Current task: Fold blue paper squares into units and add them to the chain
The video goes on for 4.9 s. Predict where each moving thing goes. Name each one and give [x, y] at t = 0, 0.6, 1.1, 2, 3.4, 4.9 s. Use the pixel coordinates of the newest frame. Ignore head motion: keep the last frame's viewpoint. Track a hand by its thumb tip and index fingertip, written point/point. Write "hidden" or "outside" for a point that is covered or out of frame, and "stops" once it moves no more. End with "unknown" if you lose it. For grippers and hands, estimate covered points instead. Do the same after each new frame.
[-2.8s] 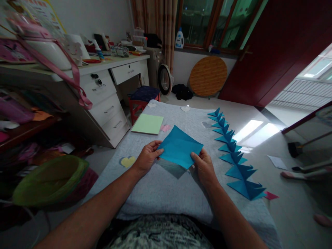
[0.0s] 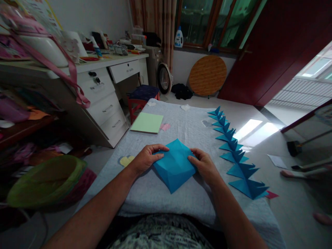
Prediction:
blue paper square: [175, 165] [173, 163] [171, 161] [172, 158] stops
left hand: [166, 156]/[168, 151] [160, 151]/[164, 150] [154, 159]/[166, 154] [166, 170]/[173, 164] [163, 162]/[169, 160] [162, 157]/[168, 153]
right hand: [187, 157]/[186, 153] [187, 156]/[184, 149] [171, 168]/[171, 154] [188, 177]/[176, 155] [185, 160]/[183, 161] [186, 161]/[183, 160]

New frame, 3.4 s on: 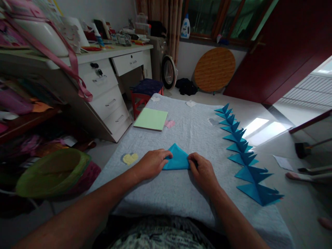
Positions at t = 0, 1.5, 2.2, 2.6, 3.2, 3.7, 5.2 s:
left hand: [167, 161]/[173, 159] [165, 155]/[171, 152] [165, 155]/[171, 152] [165, 155]/[171, 152] [167, 155]/[170, 153] [158, 157]/[164, 153] [154, 183]/[153, 170]
right hand: [191, 161]/[187, 161] [191, 161]/[188, 160] [190, 161]/[187, 160] [191, 161]/[187, 160] [182, 167]/[177, 167] [174, 175]/[172, 165] [197, 182]/[196, 168]

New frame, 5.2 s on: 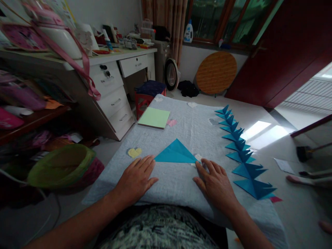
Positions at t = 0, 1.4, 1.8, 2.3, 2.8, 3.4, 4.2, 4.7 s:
blue paper square: [176, 154] [178, 149] [180, 147] [178, 145] [175, 158] stops
left hand: [156, 175]/[155, 164] [165, 149]/[163, 151] [168, 149]/[164, 144] [168, 141]/[160, 141] [166, 150]/[162, 142] [165, 154]/[164, 149] [167, 157]/[168, 151] [163, 154]/[165, 153]
right hand: [197, 176]/[196, 164] [192, 153]/[191, 149] [190, 155]/[190, 144] [193, 155]/[191, 145] [189, 155]/[186, 148] [181, 160]/[176, 156] [186, 157]/[186, 149] [193, 157]/[188, 149]

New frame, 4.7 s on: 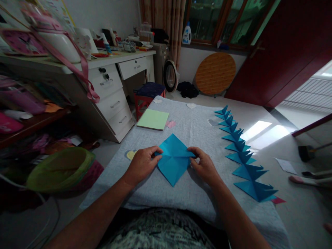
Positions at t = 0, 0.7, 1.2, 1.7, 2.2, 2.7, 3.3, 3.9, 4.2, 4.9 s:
blue paper square: [173, 158] [175, 154] [175, 161] [178, 162] [180, 163] [178, 164] [174, 157] [174, 157] [173, 154] [173, 154]
left hand: [162, 156]/[163, 155] [164, 155]/[168, 156] [171, 158]/[172, 160] [177, 158]/[182, 160] [180, 157]/[184, 159] [180, 153]/[180, 157] [177, 151]/[172, 154] [175, 152]/[174, 153] [174, 152]/[173, 154] [172, 166]/[173, 163]
right hand: [192, 159]/[187, 151] [190, 155]/[186, 156] [189, 157]/[185, 156] [188, 158]/[185, 160] [187, 158]/[183, 159] [189, 159]/[187, 151] [178, 167]/[177, 158] [182, 158]/[182, 152] [173, 168]/[170, 165] [176, 168]/[172, 169]

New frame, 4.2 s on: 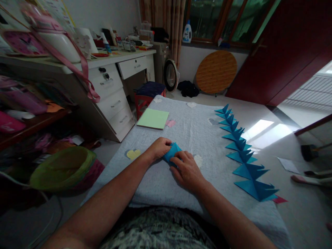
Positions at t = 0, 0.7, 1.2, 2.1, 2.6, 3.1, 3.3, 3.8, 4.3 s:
blue paper square: [173, 153] [173, 153] [173, 154] [174, 155] [175, 158] stops
left hand: [174, 151]/[173, 153] [171, 165]/[173, 162] [174, 184]/[176, 164] [171, 182]/[176, 168] [179, 168]/[173, 159] [174, 153]/[172, 154] [172, 157]/[171, 148] [174, 172]/[174, 173] [172, 174]/[176, 169]
right hand: [173, 167]/[170, 164] [176, 167]/[171, 168] [179, 161]/[178, 156] [190, 155]/[185, 149] [185, 161]/[182, 158] [183, 157]/[188, 143] [185, 155]/[187, 143] [184, 154]/[187, 143] [178, 163]/[181, 145]

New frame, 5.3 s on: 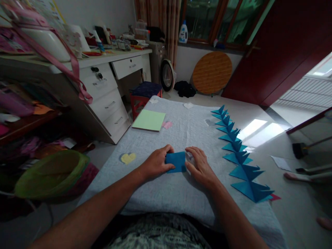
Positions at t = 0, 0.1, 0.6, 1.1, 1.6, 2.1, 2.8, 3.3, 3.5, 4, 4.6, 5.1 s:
blue paper square: [176, 162] [176, 161] [178, 152] [179, 149] [179, 149] [179, 150] [178, 150] [177, 147] stops
left hand: [174, 166]/[173, 156] [173, 164]/[173, 157] [174, 157]/[177, 146] [175, 156]/[178, 151] [175, 156]/[177, 152] [173, 155]/[176, 144] [177, 158]/[180, 156] [174, 155]/[178, 153] [174, 156]/[179, 154] [175, 158]/[180, 155] [174, 158]/[182, 154] [172, 157]/[180, 152]
right hand: [187, 163]/[185, 151] [184, 164]/[184, 151] [186, 155]/[185, 151] [186, 156]/[187, 148] [187, 156]/[187, 148] [187, 156]/[184, 155] [186, 158]/[182, 157] [191, 154]/[190, 150] stops

